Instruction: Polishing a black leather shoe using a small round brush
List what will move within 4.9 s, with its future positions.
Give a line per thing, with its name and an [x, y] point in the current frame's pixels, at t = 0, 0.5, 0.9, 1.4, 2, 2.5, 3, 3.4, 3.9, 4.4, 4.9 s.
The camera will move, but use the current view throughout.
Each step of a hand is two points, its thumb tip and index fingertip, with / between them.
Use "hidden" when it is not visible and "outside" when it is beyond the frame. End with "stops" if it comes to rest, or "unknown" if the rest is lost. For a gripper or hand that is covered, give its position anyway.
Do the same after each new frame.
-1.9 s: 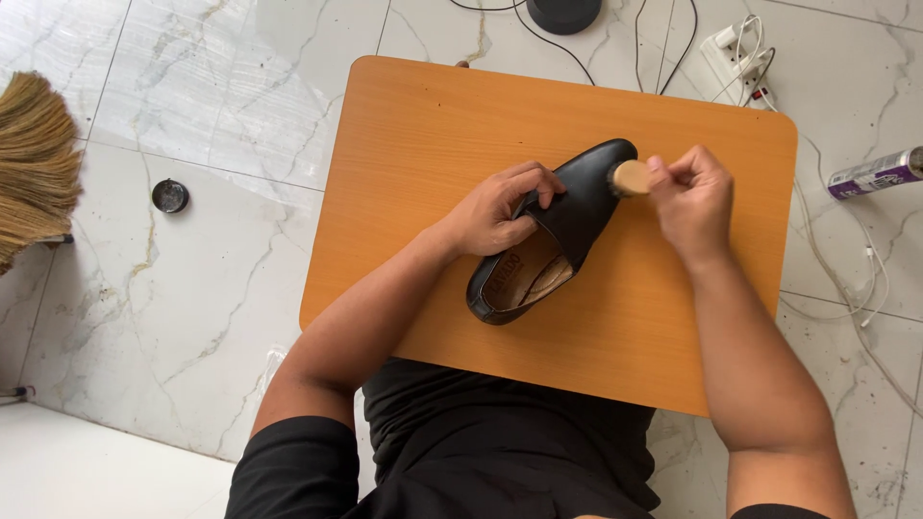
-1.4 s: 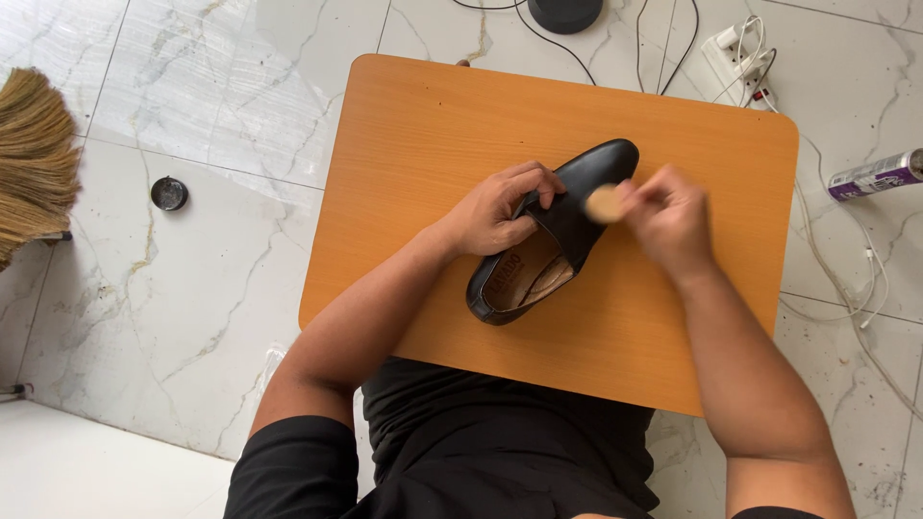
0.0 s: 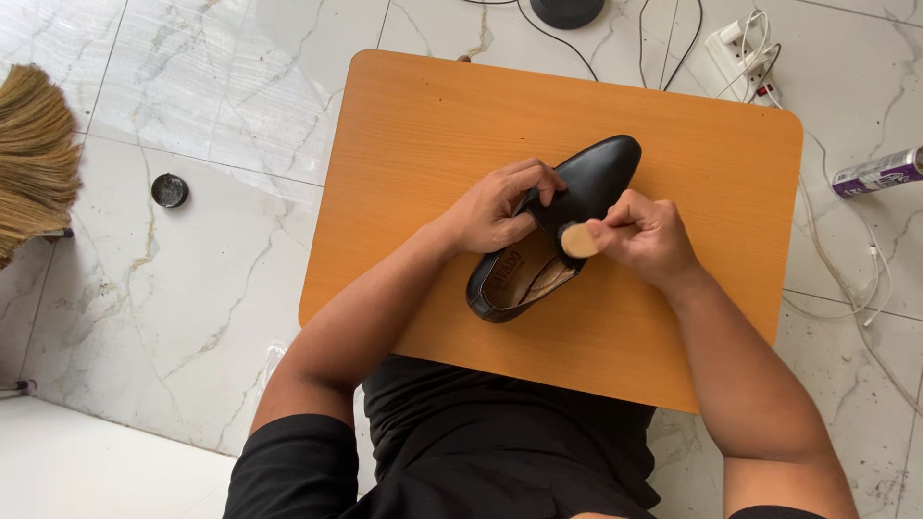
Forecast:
small round wooden brush: [581, 241] [580, 239] [577, 238] [581, 233] [626, 192] [614, 200] [597, 222] [596, 223] [614, 201] [598, 217] [608, 210]
right hand: [594, 219]/[617, 226] [590, 220]/[612, 228] [591, 220]/[614, 227] [595, 213]/[616, 220] [639, 174]/[651, 189] [627, 183]/[640, 198] [611, 201]/[628, 210] [611, 202]/[626, 211] [627, 182]/[639, 197] [612, 197]/[628, 210] [622, 189]/[636, 203]

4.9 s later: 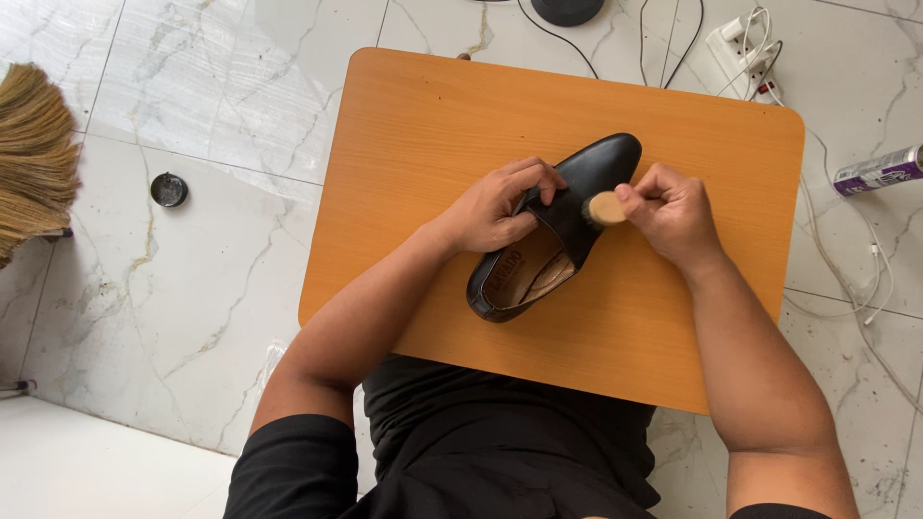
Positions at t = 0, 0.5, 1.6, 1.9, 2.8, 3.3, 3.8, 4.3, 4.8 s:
small round wooden brush: [607, 209] [607, 206] [603, 211] [608, 203] [594, 227] [608, 209] [599, 219] [604, 214] [606, 210]
right hand: [621, 188]/[636, 203] [620, 192]/[634, 206] [617, 195]/[632, 208] [620, 189]/[631, 205] [605, 205]/[624, 218] [618, 193]/[633, 206] [611, 201]/[626, 212] [617, 193]/[630, 207] [620, 192]/[632, 206]

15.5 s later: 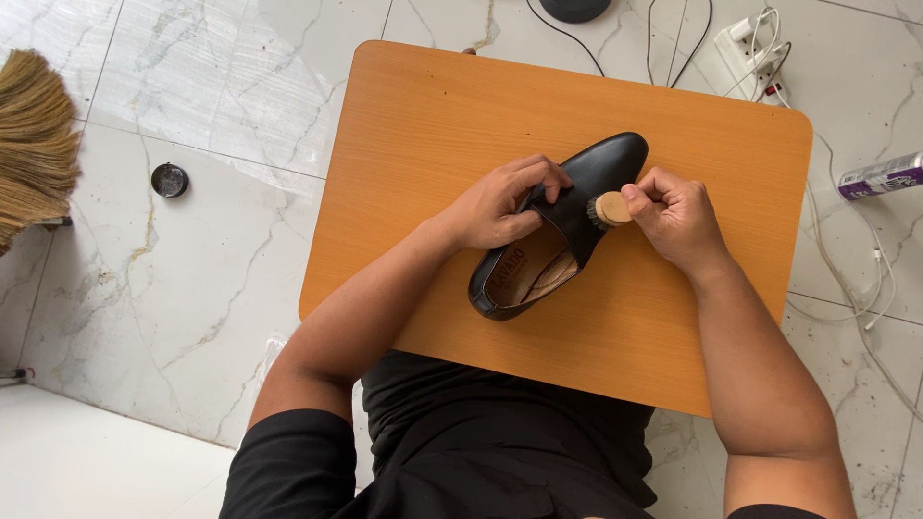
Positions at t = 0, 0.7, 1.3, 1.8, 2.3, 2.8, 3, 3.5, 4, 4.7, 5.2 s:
small round wooden brush: [613, 209] [613, 208] [594, 231] [613, 205] [616, 200] [597, 224] [624, 201] [633, 179] [582, 222] [608, 188] [598, 215]
right hand: [628, 187]/[635, 208] [629, 189]/[635, 210] [607, 207]/[619, 218] [627, 187]/[638, 199] [630, 185]/[640, 197] [611, 205]/[622, 215] [640, 180]/[649, 193] [647, 164]/[661, 178] [606, 198]/[630, 213] [631, 174]/[648, 193] [624, 189]/[638, 207]

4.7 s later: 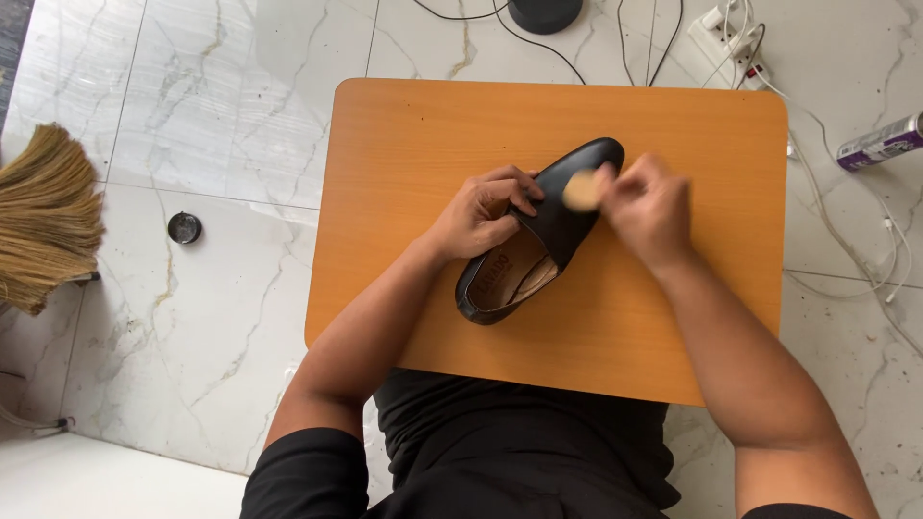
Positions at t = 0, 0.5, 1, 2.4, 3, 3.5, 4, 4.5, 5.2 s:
small round wooden brush: [584, 192] [578, 219] [584, 184] [551, 231] [579, 196] [552, 219] [563, 220] [579, 203] [559, 224]
left hand: [516, 218]/[531, 216] [518, 218]/[528, 213] [517, 221]/[522, 212] [516, 219]/[525, 198] stops
right hand: [604, 176]/[623, 193] [600, 191]/[616, 207] [598, 172]/[614, 193] [567, 212]/[591, 223] [596, 178]/[611, 198] [574, 196]/[596, 217] [580, 200]/[602, 214] [596, 185]/[615, 201] [574, 203]/[598, 213]

